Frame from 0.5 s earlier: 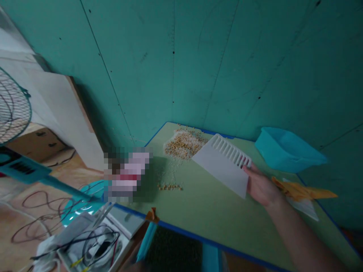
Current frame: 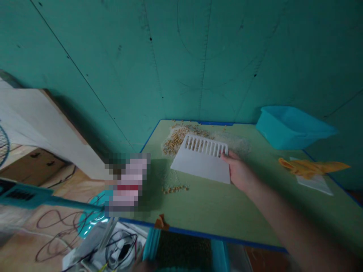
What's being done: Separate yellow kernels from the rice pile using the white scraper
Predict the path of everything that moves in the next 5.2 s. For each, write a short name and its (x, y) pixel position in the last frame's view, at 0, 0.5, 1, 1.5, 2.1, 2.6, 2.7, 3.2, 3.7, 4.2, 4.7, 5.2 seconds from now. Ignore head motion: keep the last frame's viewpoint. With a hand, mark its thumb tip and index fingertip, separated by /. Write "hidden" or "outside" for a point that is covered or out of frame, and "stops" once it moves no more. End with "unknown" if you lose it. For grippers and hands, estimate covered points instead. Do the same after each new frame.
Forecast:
white slotted scraper: (203, 159) (205, 165) (202, 168) (203, 169) (199, 186) (202, 197) (202, 200) (206, 205) (195, 177) (193, 177) (193, 177) (191, 181)
teal tub of green beans: (192, 256) (188, 259) (189, 261) (188, 261) (188, 258) (191, 258) (191, 258) (193, 260) (182, 255) stops
small cluster of yellow kernels: (175, 190) (175, 190) (176, 191) (172, 191) (167, 192) (167, 192) (167, 192) (167, 192) (167, 192) (167, 192) (168, 194) (168, 202)
right hand: (219, 152)/(218, 149) (220, 158)/(219, 156) (219, 160)/(218, 159) (218, 161)/(216, 159) (215, 177)/(211, 173) (222, 193)/(216, 190) (224, 197)/(217, 193) (224, 205)/(217, 201) (211, 174)/(209, 167) (208, 176)/(206, 170) (207, 177)/(206, 171) (207, 179)/(205, 173)

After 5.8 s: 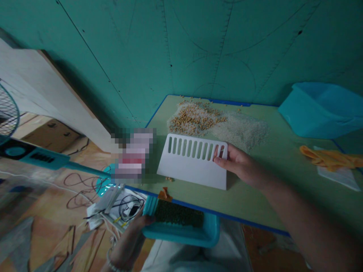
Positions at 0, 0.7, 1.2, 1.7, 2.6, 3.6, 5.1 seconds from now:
white slotted scraper: (195, 161) (194, 164) (196, 166) (199, 183) (197, 159) (215, 183) (213, 148)
teal tub of green beans: (180, 221) (181, 222) (182, 222) (185, 223) (185, 224) (206, 233) (199, 229)
small cluster of yellow kernels: (170, 179) (169, 184) (171, 188) (180, 202) (170, 179) (170, 179) (183, 166)
left hand: (155, 216)/(156, 210) (154, 216)/(156, 212) (154, 217)/(157, 212) (158, 216)/(162, 204) (157, 217)/(161, 208) (174, 219)/(179, 199) (169, 217)/(174, 195)
right hand: (214, 160)/(211, 154) (212, 163)/(211, 159) (214, 166)/(210, 161) (221, 189)/(210, 180) (216, 152)/(215, 151) (239, 184)/(227, 177) (231, 138)/(229, 137)

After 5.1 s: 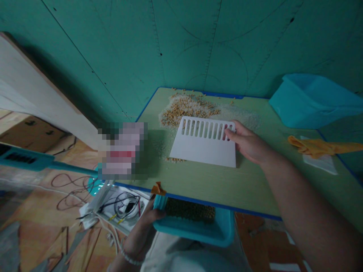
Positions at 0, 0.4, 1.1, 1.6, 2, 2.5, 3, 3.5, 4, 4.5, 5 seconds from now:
white slotted scraper: (205, 141) (204, 142) (203, 149) (201, 159) (204, 170) (204, 173) (201, 141) (200, 148) (200, 148) (199, 152) (199, 156)
teal tub of green beans: (193, 221) (193, 220) (193, 219) (194, 219) (197, 222) (197, 222) (193, 220) (189, 218) (182, 214) stops
small cluster of yellow kernels: (176, 160) (177, 162) (182, 175) (179, 186) (177, 192) (176, 178) (176, 165) (176, 165) (175, 167) (174, 173) (174, 177)
left hand: (163, 211)/(168, 190) (163, 211)/(167, 189) (163, 210)/(169, 190) (164, 210)/(170, 191) (166, 211)/(169, 187) (166, 211)/(168, 187) (164, 211)/(169, 190) (161, 211)/(166, 201) (155, 208)/(157, 206) stops
right hand: (223, 130)/(221, 129) (222, 131)/(221, 129) (220, 137)/(217, 135) (217, 145)/(214, 143) (223, 165)/(213, 159) (223, 168)/(213, 161) (219, 135)/(222, 135) (216, 139)/(218, 136) (216, 140)/(218, 137) (215, 143)/(217, 140) (215, 147)/(215, 143)

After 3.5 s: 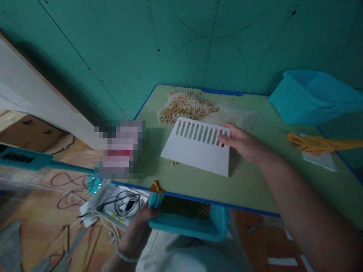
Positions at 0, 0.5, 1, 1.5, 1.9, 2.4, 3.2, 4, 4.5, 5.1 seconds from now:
white slotted scraper: (199, 146) (199, 146) (198, 150) (197, 154) (197, 157) (196, 161) (195, 159) (195, 162) (196, 163) (198, 164)
teal tub of green beans: (188, 216) (181, 212) (182, 212) (183, 212) stops
small cluster of yellow kernels: (174, 164) (174, 165) (172, 171) (173, 176) (172, 181) (171, 186) (172, 185) (172, 187) (171, 189) (171, 191)
left hand: (160, 210)/(165, 199) (154, 207)/(156, 205) (154, 207)/(157, 201) (156, 207)/(157, 204) (157, 208)/(159, 196) (156, 207)/(159, 199) (158, 208)/(159, 204) (157, 209)/(160, 204) (158, 208)/(162, 198) (158, 206)/(162, 187)
right hand: (215, 137)/(217, 134) (215, 138)/(216, 135) (214, 141)/(215, 138) (214, 144)/(213, 141) (213, 146)/(214, 144) (213, 149)/(213, 146) (212, 148)/(213, 146) (212, 152)/(213, 147) stops

